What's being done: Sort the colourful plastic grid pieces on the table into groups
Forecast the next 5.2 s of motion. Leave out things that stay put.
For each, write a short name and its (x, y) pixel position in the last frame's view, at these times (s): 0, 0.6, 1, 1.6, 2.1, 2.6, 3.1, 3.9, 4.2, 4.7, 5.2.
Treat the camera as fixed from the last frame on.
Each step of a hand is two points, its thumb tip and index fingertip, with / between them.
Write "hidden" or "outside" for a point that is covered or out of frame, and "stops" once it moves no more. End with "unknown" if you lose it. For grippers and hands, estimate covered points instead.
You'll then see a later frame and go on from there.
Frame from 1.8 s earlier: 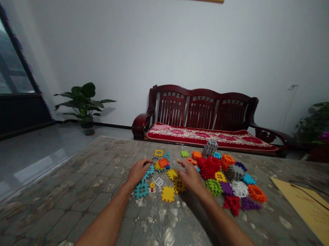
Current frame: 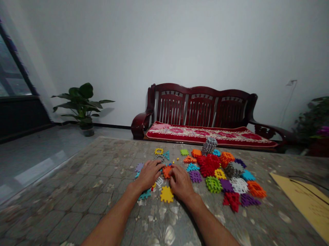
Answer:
orange square piece: (167, 172) (174, 166) stops
teal open frame piece: hidden (160, 170) (159, 169) (158, 163) (162, 165) (167, 170) (169, 170) (170, 169) (154, 155) (147, 159) (152, 164)
left hand: (159, 172)/(165, 166) (154, 168)/(159, 169) (160, 175)/(161, 165) (153, 169)/(159, 162) (158, 171)/(162, 160) (163, 175)/(168, 163) (168, 175)/(170, 163) (166, 177)/(168, 164) (154, 159)/(151, 153) (146, 158)/(145, 154) (147, 163)/(151, 157)
right hand: (174, 177)/(169, 176) (179, 173)/(174, 171) (176, 175)/(172, 170) (178, 175)/(172, 170) (176, 174)/(172, 163) (171, 177)/(170, 163) (172, 177)/(171, 162) (173, 175)/(172, 163) (176, 174)/(172, 163) (178, 174)/(172, 166) (178, 174)/(171, 169)

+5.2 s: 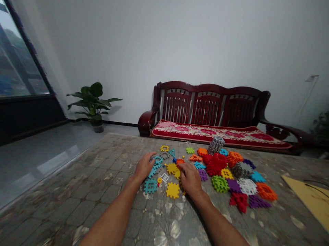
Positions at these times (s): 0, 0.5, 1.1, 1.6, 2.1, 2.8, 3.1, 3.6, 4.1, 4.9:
yellow grid piece: hidden hidden (177, 171) (185, 169) (181, 170) (178, 170) (178, 170) (179, 167) (179, 167) (170, 159)
yellow grid piece: hidden hidden hidden (185, 183) (185, 183) (184, 177) hidden hidden hidden (178, 169)
left hand: (154, 160)/(157, 154) (169, 172)/(172, 163) (167, 173)/(172, 167) (168, 173)/(172, 169) (169, 173)/(173, 170) (168, 172)/(173, 170) (173, 166)/(175, 167) (178, 169)/(176, 171) (177, 172)/(174, 171) (170, 160)/(167, 164)
right hand: (184, 172)/(177, 166) (182, 174)/(179, 163) (179, 175)/(177, 162) (185, 169)/(186, 161) (182, 171)/(182, 167) (185, 184)/(184, 173) (187, 177)/(182, 159) (182, 174)/(177, 158) (183, 168)/(181, 161) (181, 174)/(180, 164)

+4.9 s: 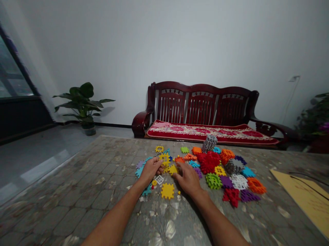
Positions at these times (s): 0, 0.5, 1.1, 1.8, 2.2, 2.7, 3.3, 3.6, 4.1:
orange square piece: (179, 160) (179, 160) (179, 160) (179, 160) (179, 160) (175, 160) (167, 164) stops
yellow grid piece: (164, 159) (161, 159) (158, 155) (152, 153) (162, 160) (161, 161) (158, 164) stops
yellow grid piece: (173, 169) (174, 170) (173, 168) (173, 171) (173, 171) (172, 173) (170, 175) stops
left hand: (165, 160)/(161, 164) (161, 159)/(159, 160) (155, 158)/(153, 152) (148, 155)/(147, 149) (157, 162)/(160, 154) (156, 163)/(159, 155) (149, 159)/(152, 154) (144, 158)/(145, 154) (145, 158)/(147, 155)
right hand: (176, 174)/(175, 164) (176, 174)/(177, 161) (175, 169)/(176, 158) (179, 173)/(173, 167) (180, 172)/(173, 166) (169, 172)/(167, 163) (169, 167)/(169, 159) (168, 161)/(169, 154) (169, 170)/(170, 163)

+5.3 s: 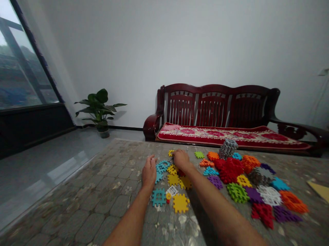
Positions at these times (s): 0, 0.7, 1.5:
right hand: (176, 156)/(173, 156) (177, 154)/(176, 154) (178, 153)/(178, 144)

